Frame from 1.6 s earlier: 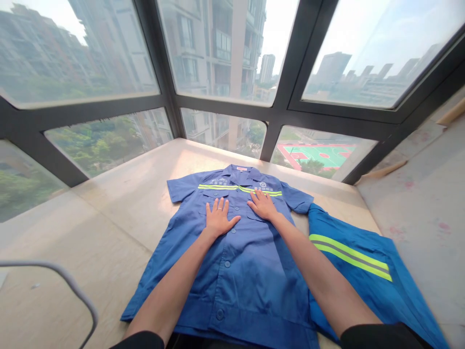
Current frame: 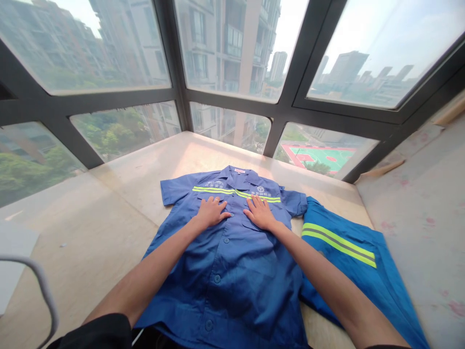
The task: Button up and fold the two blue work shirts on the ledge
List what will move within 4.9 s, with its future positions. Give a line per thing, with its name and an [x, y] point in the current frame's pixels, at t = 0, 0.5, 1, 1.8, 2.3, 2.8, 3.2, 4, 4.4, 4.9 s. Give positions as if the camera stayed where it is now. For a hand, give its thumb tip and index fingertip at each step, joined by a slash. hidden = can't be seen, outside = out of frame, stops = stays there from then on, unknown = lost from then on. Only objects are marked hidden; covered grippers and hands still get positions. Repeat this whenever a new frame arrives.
blue button-up short-sleeve work shirt: [225, 242] [228, 242] [229, 238] [231, 231] stops
left hand: [230, 214]/[227, 203] [227, 204]/[224, 196] [233, 197]/[236, 193] [236, 192]/[236, 194] [239, 190]/[239, 191] [239, 190]/[240, 192] [240, 189]/[240, 191] [237, 195]/[242, 191] [236, 195]/[244, 190] [239, 195]/[243, 197]

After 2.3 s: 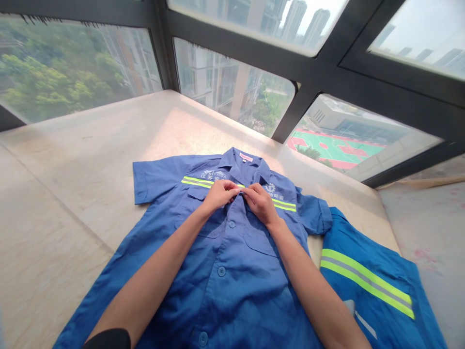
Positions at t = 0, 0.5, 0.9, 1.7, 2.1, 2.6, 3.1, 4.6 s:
left hand: [240, 191]/[239, 192] [240, 191]/[240, 193] [241, 190]/[241, 192] [236, 198]/[244, 191] [235, 197]/[246, 191] [240, 199]/[244, 200] [236, 198]/[246, 197] [243, 197]/[245, 195]
right hand: [244, 194]/[238, 192] [246, 194]/[243, 197] [246, 193]/[239, 190] [246, 192]/[239, 193] [245, 192]/[239, 194] [245, 192]/[240, 195] [245, 193]/[240, 195] [246, 191]/[250, 191]

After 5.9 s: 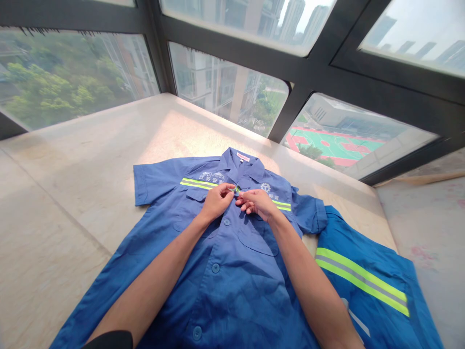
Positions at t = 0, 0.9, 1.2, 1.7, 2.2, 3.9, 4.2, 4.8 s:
blue button-up short-sleeve work shirt: [222, 246] [222, 245] [222, 245] [222, 243] [219, 240] [212, 231] [209, 235] [209, 233]
left hand: [233, 193]/[236, 189] [231, 193]/[232, 188] [231, 192]/[234, 191] [230, 195]/[233, 190] [231, 203]/[231, 186] [223, 195]/[225, 180] [224, 183]/[224, 179] [286, 209]/[284, 194]
right hand: [238, 195]/[238, 199] [238, 194]/[238, 200] [237, 195]/[238, 194] [235, 195]/[232, 190] [231, 197]/[230, 185] [301, 193]/[302, 195] [307, 183]/[311, 188] [318, 200]/[326, 198]

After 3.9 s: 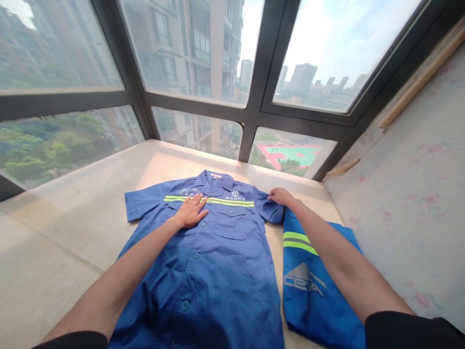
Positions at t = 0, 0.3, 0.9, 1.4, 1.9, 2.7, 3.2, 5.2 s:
left hand: [207, 211]/[207, 199] [205, 201]/[206, 198] [258, 212]/[256, 201] [263, 217]/[255, 200] [232, 188]/[236, 193] [259, 203]/[259, 193] [259, 200]/[255, 190] [141, 193]/[134, 196]
right hand: [269, 197]/[270, 199] [269, 188]/[273, 191] [276, 198]/[281, 195] [269, 183]/[272, 184] [246, 189]/[248, 185] [245, 241]/[244, 221] [244, 252]/[247, 227] [169, 220]/[167, 211]

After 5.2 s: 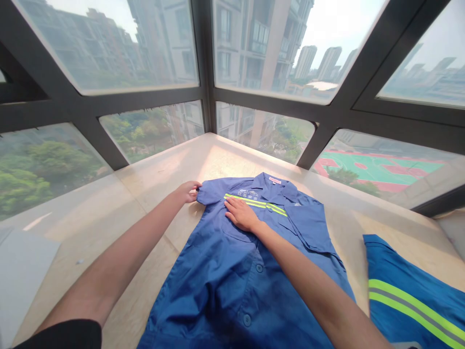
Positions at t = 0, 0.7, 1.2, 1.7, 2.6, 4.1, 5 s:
left hand: [204, 182]/[198, 184] [232, 193]/[232, 193] [230, 187]/[228, 187] [238, 181]/[234, 181] [213, 212]/[216, 201] [215, 220]/[217, 211] [219, 220]/[216, 203]
right hand: [225, 214]/[223, 204] [242, 191]/[240, 191] [243, 199]/[240, 197] [244, 199]/[242, 194] [231, 207]/[229, 199] [223, 196]/[225, 187] [240, 204]/[244, 189]

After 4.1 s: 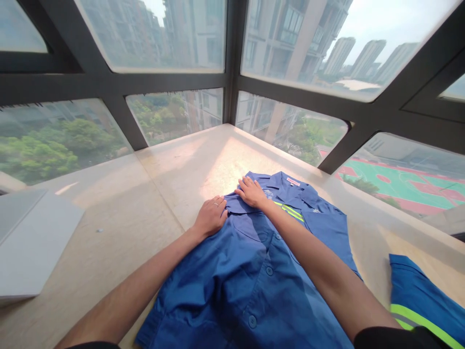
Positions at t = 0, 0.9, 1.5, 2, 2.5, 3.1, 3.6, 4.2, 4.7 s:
blue button-up short-sleeve work shirt: [270, 260] [266, 257] [268, 241] [276, 238] [281, 243] [288, 249] [297, 254] [314, 276] [367, 316]
left hand: [227, 212]/[229, 203] [231, 213]/[229, 195] [233, 204]/[232, 188] [262, 224]/[257, 204] [247, 247]/[246, 225] outside/[271, 305] [237, 311]/[248, 312] [235, 291]/[248, 284] [222, 270]/[224, 258]
right hand: [236, 189]/[239, 180] [254, 200]/[260, 185] [309, 237]/[306, 220] [298, 245]/[299, 222] [298, 312]/[295, 276] outside/[294, 321] unknown

